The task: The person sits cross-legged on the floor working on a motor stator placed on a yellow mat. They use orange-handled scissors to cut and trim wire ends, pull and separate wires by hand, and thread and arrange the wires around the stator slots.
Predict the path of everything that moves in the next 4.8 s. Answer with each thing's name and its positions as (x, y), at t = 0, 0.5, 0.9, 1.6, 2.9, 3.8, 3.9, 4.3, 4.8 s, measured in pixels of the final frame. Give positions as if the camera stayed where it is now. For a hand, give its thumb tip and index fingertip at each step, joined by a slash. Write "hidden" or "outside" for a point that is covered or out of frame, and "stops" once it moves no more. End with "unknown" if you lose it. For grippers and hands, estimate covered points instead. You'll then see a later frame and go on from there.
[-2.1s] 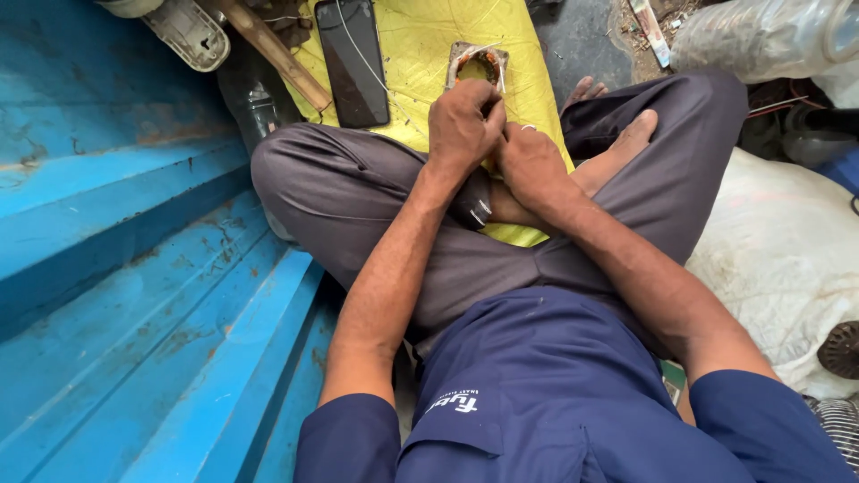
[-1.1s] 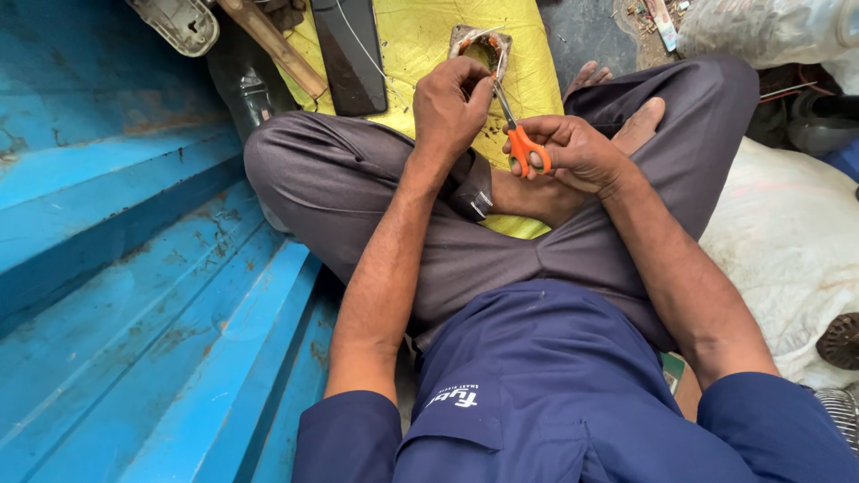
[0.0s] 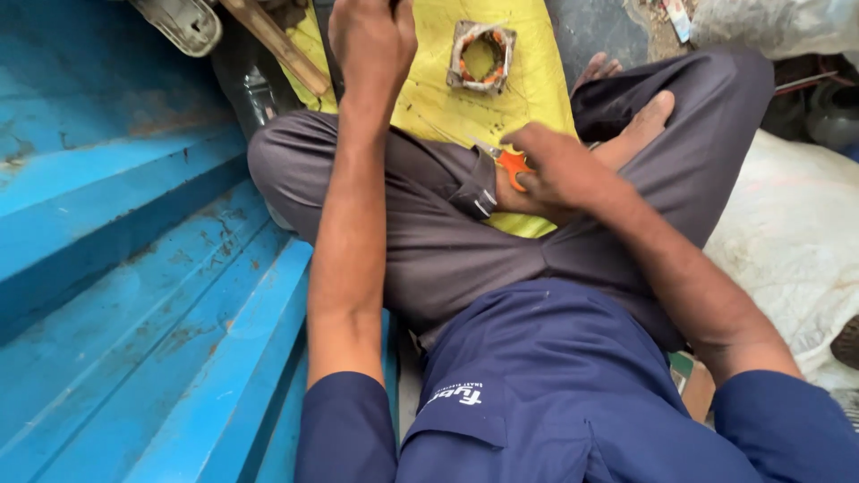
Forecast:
orange-handled scissors: (507, 161) (496, 140) stops
left hand: outside (408, 6)/(405, 7) (491, 76)/(486, 61) (500, 76)/(495, 73) (502, 76)/(494, 78) (499, 72)/(492, 74) stops
right hand: (520, 176)/(506, 140) (513, 106)/(522, 88) (510, 79)/(513, 72) (522, 79)/(519, 90) (519, 77)/(520, 91) (516, 81)/(522, 61) (510, 84)/(512, 71) (518, 75)/(516, 84) (514, 79)/(516, 74)

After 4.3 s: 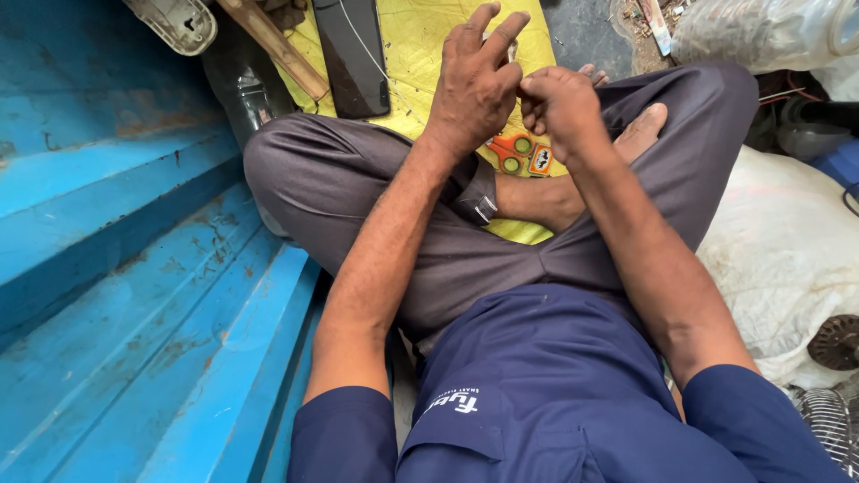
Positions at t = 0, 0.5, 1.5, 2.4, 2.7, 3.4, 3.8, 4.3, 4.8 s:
right hand: (528, 82)/(525, 90) (526, 86)/(529, 82) (539, 82)/(543, 70) (523, 82)/(517, 60) (525, 80)/(525, 60) (527, 74)/(529, 56) (529, 84)/(525, 61) stops

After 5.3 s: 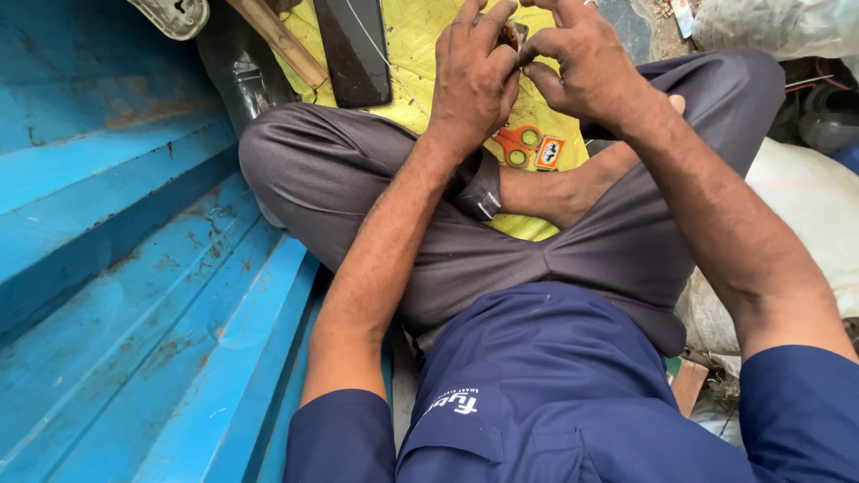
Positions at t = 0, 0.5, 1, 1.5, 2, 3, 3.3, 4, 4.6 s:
square motor stator with copper windings and lead wires: (509, 39) (503, 65) (498, 62) (486, 53) (484, 40) (483, 50) (488, 69) hidden hidden
left hand: (517, 68)/(512, 58) (509, 48)/(512, 38) (509, 40)/(506, 36) (457, 26)/(454, 16) (508, 67)/(497, 69) (479, 49)/(450, 4) (466, 45)/outside (521, 77)/(524, 62) (522, 63)/(518, 63)
right hand: (535, 70)/(531, 59) (524, 57)/(528, 65) (511, 62)/(515, 68) (520, 46)/(524, 50) (519, 36)/(522, 37) (519, 23)/outside (528, 69)/(527, 60) (548, 74)/(549, 78) (536, 68)/(547, 46)

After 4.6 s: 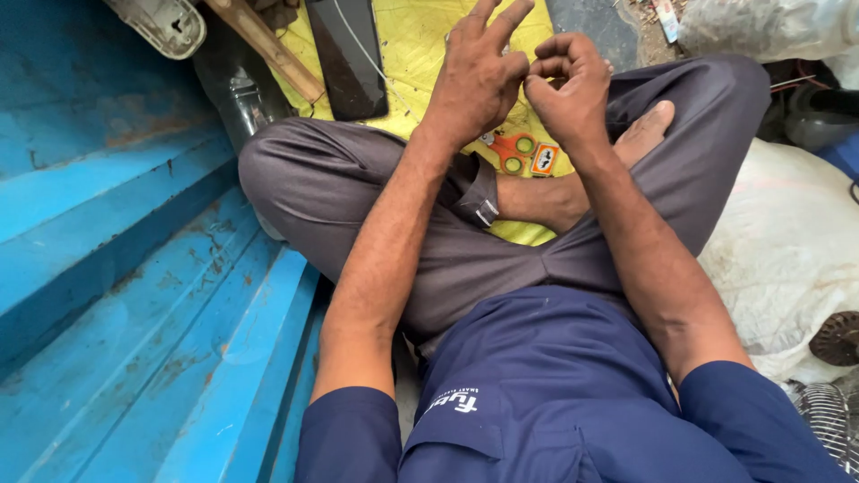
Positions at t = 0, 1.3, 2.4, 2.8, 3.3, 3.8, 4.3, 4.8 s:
left hand: (519, 71)/(515, 70) (511, 74)/(509, 80) (506, 77)/(506, 81) (507, 76)/(507, 82) (511, 77)/(508, 81) (514, 78)/(512, 80) (511, 78)/(506, 83) (509, 84)/(504, 84)
right hand: (532, 74)/(544, 53) (567, 76)/(578, 58) (548, 118)/(547, 105) (575, 58)/(576, 45) (525, 109)/(532, 93) (520, 94)/(528, 79) (550, 81)/(555, 62) (544, 84)/(547, 78)

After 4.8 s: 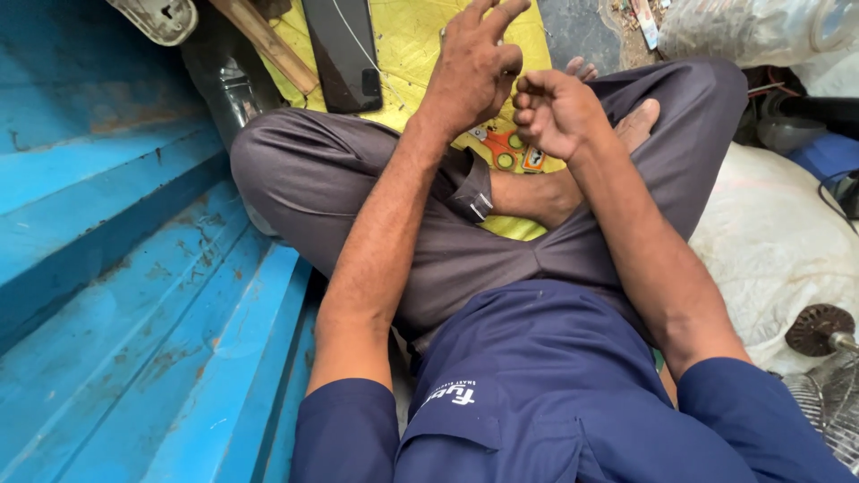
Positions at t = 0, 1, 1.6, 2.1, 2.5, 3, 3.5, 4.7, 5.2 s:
left hand: (510, 73)/(506, 72) (515, 56)/(516, 55) (493, 56)/(501, 55) (499, 37)/(508, 36) (497, 39)/(504, 38) (500, 42)/(507, 40) (501, 46)/(510, 41) (502, 42)/(507, 41) (506, 48)/(513, 42)
right hand: (544, 74)/(547, 68) (525, 89)/(545, 52) (514, 38)/(519, 35) (510, 42)/(510, 40) (519, 61)/(526, 33) (524, 42)/(536, 28) (525, 69)/(525, 44) (511, 44)/(504, 61) (519, 49)/(519, 49)

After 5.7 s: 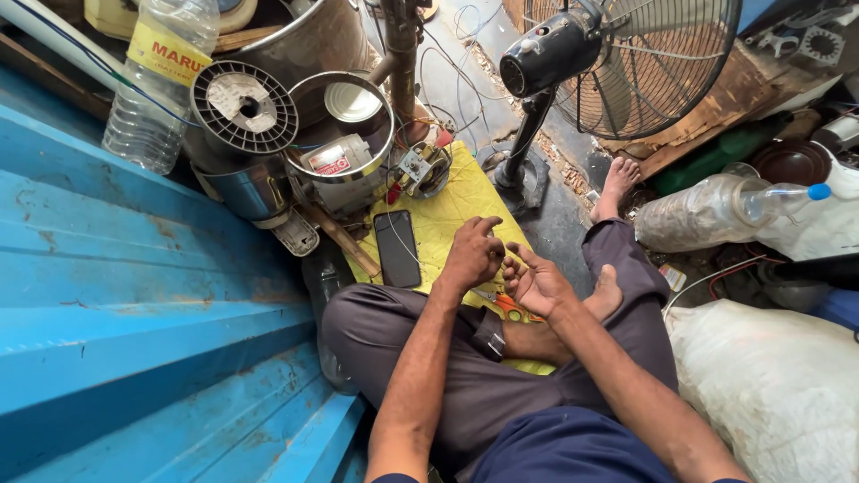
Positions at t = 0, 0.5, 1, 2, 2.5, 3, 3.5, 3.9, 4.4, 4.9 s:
right hand: (522, 247)/(510, 247) (505, 261)/(505, 274) (503, 260)/(502, 254) (510, 267)/(514, 263) (495, 259)/(494, 242) (499, 252)/(499, 244) (495, 254)/(493, 256) (502, 257)/(501, 249) (500, 255)/(502, 270) (503, 257)/(504, 254)

